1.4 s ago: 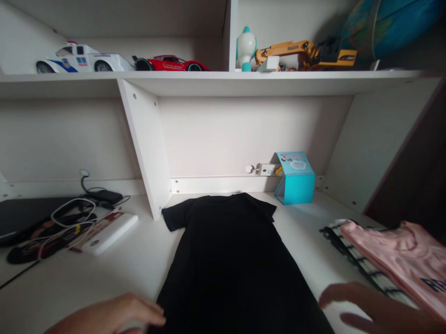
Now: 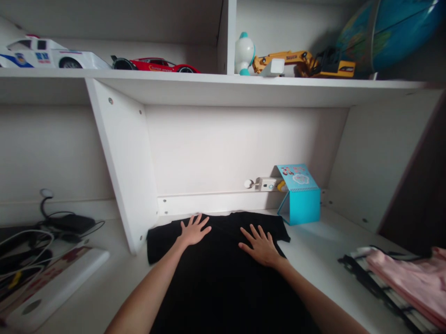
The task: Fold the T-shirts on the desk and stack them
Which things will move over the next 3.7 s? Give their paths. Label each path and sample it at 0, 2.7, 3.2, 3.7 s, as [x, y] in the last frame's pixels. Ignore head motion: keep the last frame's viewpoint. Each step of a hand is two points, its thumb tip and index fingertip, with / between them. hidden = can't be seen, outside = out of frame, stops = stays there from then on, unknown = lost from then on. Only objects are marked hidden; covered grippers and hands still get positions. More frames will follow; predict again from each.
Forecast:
black T-shirt with colorful print: [226, 274] [226, 274] [238, 298] [253, 329]
left hand: [211, 226]/[208, 217] [222, 255]/[217, 240] [221, 253]/[217, 238] [207, 245]/[204, 227]

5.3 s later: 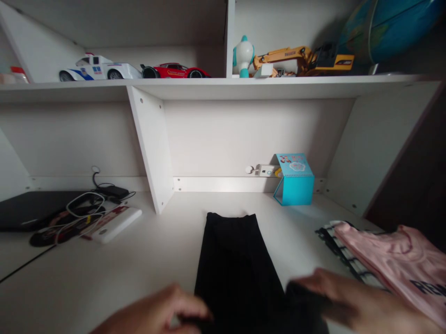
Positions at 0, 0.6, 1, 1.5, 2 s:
black T-shirt with colorful print: [238, 278] [236, 257] [245, 196] [249, 248] [235, 257]
left hand: [200, 293]/[205, 286] [213, 222]/[212, 214] [212, 183]/[211, 183] [226, 246]/[233, 236] [199, 239]/[201, 240]
right hand: [299, 300]/[286, 287] [250, 218]/[252, 217] [267, 191]/[271, 186] [266, 216]/[259, 213] [279, 253]/[278, 253]

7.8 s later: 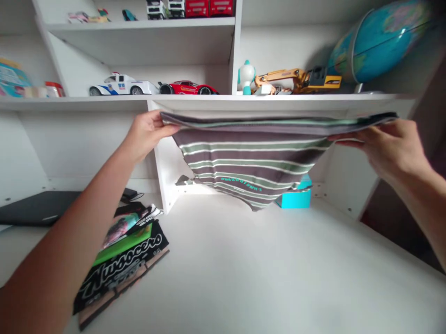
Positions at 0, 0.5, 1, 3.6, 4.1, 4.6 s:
green and gray striped T-shirt: [251, 158] [247, 258] [244, 247] [257, 256] [259, 260] [257, 254]
left hand: [178, 121]/[181, 113] [191, 294]/[204, 288] [215, 212]/[212, 206] [229, 196]/[230, 197] [234, 217]/[232, 210] [233, 216]/[234, 210]

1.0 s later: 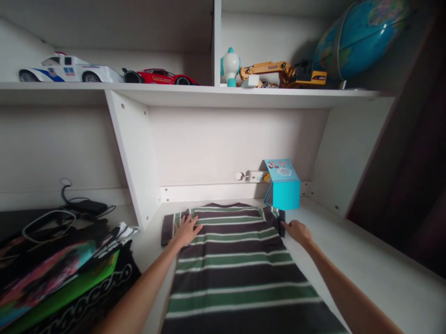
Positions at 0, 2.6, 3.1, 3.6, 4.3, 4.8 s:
green and gray striped T-shirt: [237, 264] [251, 273] [254, 280] [252, 272] [247, 290] [237, 284]
left hand: [202, 224]/[198, 216] [217, 204]/[218, 204] [223, 228]/[221, 218] [222, 227]/[223, 219] [219, 219]/[219, 221] [221, 210]/[220, 209]

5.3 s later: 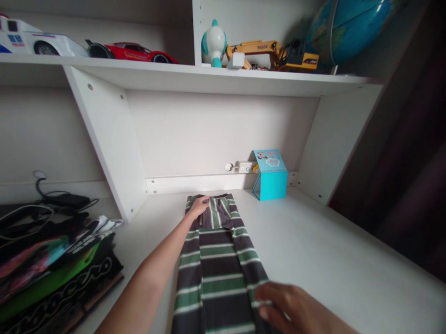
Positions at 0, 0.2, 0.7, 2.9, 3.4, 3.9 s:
green and gray striped T-shirt: [218, 260] [220, 253] [220, 253] hidden [223, 241] [218, 241]

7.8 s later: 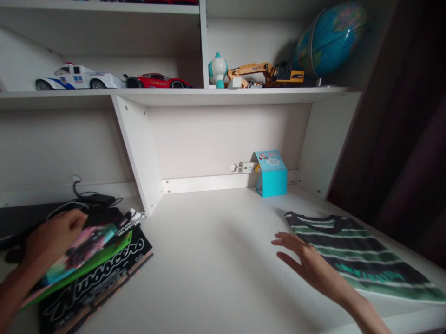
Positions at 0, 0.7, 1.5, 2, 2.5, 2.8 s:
black T-shirt with colorful print: [80, 243] [192, 246] [184, 197] [179, 162] [213, 246] [213, 246]
left hand: [88, 218]/[87, 224] [172, 242]/[178, 239] unknown
right hand: [280, 253]/[273, 244] [235, 260]/[229, 248] unknown

